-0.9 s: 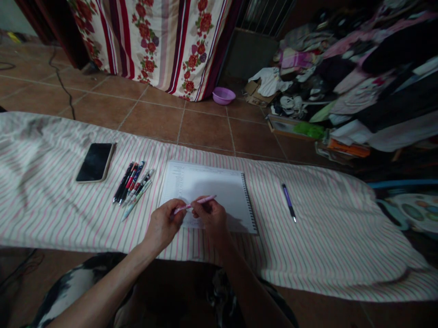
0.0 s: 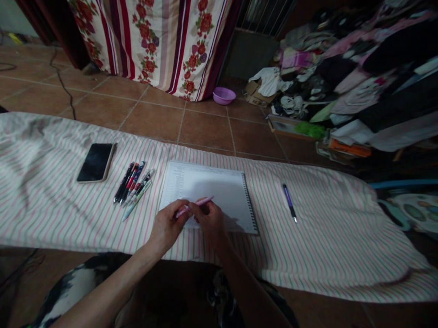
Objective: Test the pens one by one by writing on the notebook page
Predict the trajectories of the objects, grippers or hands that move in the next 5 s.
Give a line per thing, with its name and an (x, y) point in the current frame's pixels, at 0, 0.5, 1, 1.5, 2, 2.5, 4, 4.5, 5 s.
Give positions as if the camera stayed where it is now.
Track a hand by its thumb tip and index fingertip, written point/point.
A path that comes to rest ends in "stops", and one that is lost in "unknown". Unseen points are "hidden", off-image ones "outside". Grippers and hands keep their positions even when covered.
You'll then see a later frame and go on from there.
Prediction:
pink pen: (190, 208) (187, 207) (189, 208) (188, 209) (189, 215) (190, 217) stops
left hand: (190, 211)/(191, 208) (190, 206)/(189, 207) (192, 211)/(194, 212) (191, 212)/(195, 212) (192, 218)/(195, 216) (193, 222)/(194, 215) (199, 223)/(198, 222) stops
right hand: (190, 203)/(194, 207) (192, 203)/(191, 198) (192, 205)/(193, 205) (192, 208)/(192, 207) (191, 213)/(194, 215) (196, 210)/(198, 212) (202, 211)/(198, 206) (200, 211)/(198, 210) (198, 209)/(200, 213)

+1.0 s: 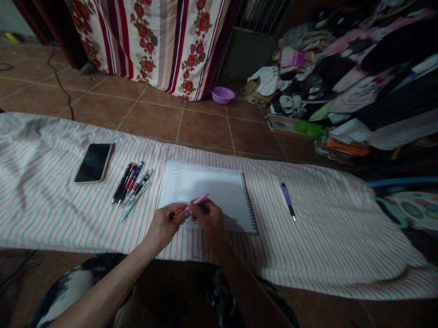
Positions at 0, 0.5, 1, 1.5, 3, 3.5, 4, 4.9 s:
pink pen: (188, 208) (187, 209) (187, 214) (189, 216) stops
left hand: (190, 211)/(193, 212) (190, 212)/(194, 212) (191, 218)/(194, 216) (192, 222)/(193, 215) (198, 223)/(197, 222) (195, 222)/(196, 222) stops
right hand: (190, 204)/(192, 205) (191, 208)/(191, 207) (190, 212)/(193, 214) (195, 210)/(197, 212) (201, 211)/(197, 206) (199, 211)/(197, 210) (197, 209)/(199, 213) (196, 213)/(193, 210)

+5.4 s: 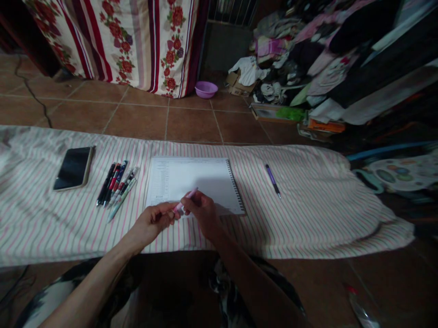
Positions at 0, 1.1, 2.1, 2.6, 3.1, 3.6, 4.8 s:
right hand: (182, 199)/(184, 203) (180, 200)/(184, 201) (182, 198)/(182, 197) (183, 196)/(178, 195) (182, 198)/(179, 193) (181, 200)/(177, 194) (177, 203)/(178, 202)

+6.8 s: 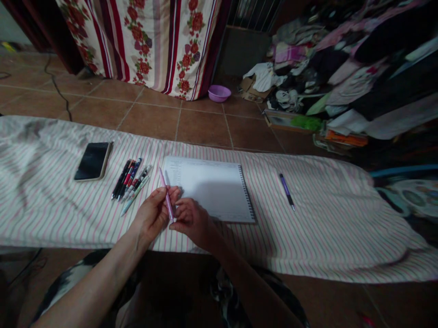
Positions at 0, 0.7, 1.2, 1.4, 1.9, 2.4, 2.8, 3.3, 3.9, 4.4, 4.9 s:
pink pen: (167, 195) (166, 195) (183, 207) (185, 209) (188, 209) (186, 206) (187, 206) (188, 205) (196, 200) (199, 198) (199, 195)
left hand: (166, 192)/(169, 188) (167, 191)/(170, 188) (186, 203)/(188, 205) (188, 207)/(192, 205) (193, 210)/(196, 197) (188, 203)/(184, 203) (188, 202)/(186, 205) (191, 202)/(185, 205) (184, 207)/(194, 213) (186, 219)/(196, 211) (190, 215)/(194, 214)
right hand: (168, 229)/(174, 208) (169, 226)/(167, 210) (190, 193)/(185, 194) (189, 194)/(184, 198) (194, 191)/(185, 194) (193, 190)/(187, 195) (195, 189)/(189, 195) (196, 188)/(191, 193) (204, 185)/(200, 189) stops

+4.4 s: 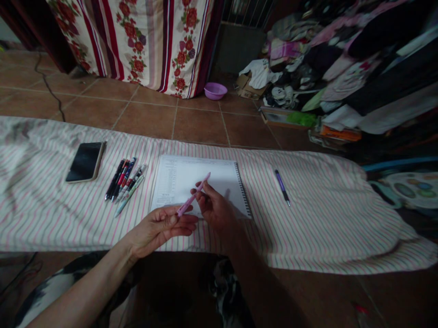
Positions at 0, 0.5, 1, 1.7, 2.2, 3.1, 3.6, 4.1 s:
pink pen: (194, 196) (193, 194) (194, 196) (190, 201) (188, 200) (180, 201) (178, 200) (176, 201)
left hand: (180, 218)/(191, 209) (184, 214)/(188, 212) (182, 217)/(192, 208) (186, 216)/(193, 215) (186, 214)/(192, 216) (179, 209)/(185, 213) (177, 208)/(182, 211) (177, 209)/(181, 209)
right hand: (203, 183)/(200, 185) (200, 182)/(198, 186) (203, 182)/(201, 186) (195, 184)/(189, 190) (192, 187)/(185, 192) (184, 187)/(177, 193) (179, 189)/(174, 194) (177, 193)/(173, 191)

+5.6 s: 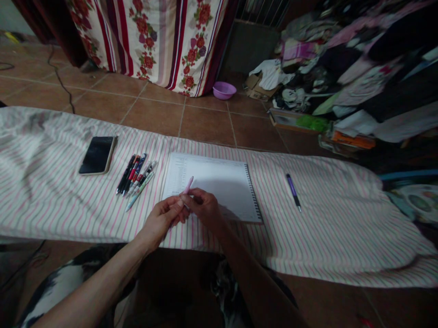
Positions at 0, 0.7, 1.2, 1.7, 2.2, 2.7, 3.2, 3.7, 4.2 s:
pink pen: (181, 202) (176, 204) (180, 204) (187, 208) (191, 208) (190, 208) (187, 207) stops
left hand: (187, 201)/(189, 210) (181, 199)/(181, 215) (187, 204)/(187, 209) (195, 209)/(194, 213) (200, 211)/(199, 211) (199, 209)/(196, 215) (195, 209)/(193, 216) (193, 208)/(192, 210) (193, 209)/(193, 210)
right hand: (182, 196)/(181, 197) (181, 191)/(177, 188) (183, 191)/(181, 190) (192, 193)/(190, 195) (195, 194)/(195, 197) (193, 196)/(191, 198) (191, 196)/(188, 197) stops

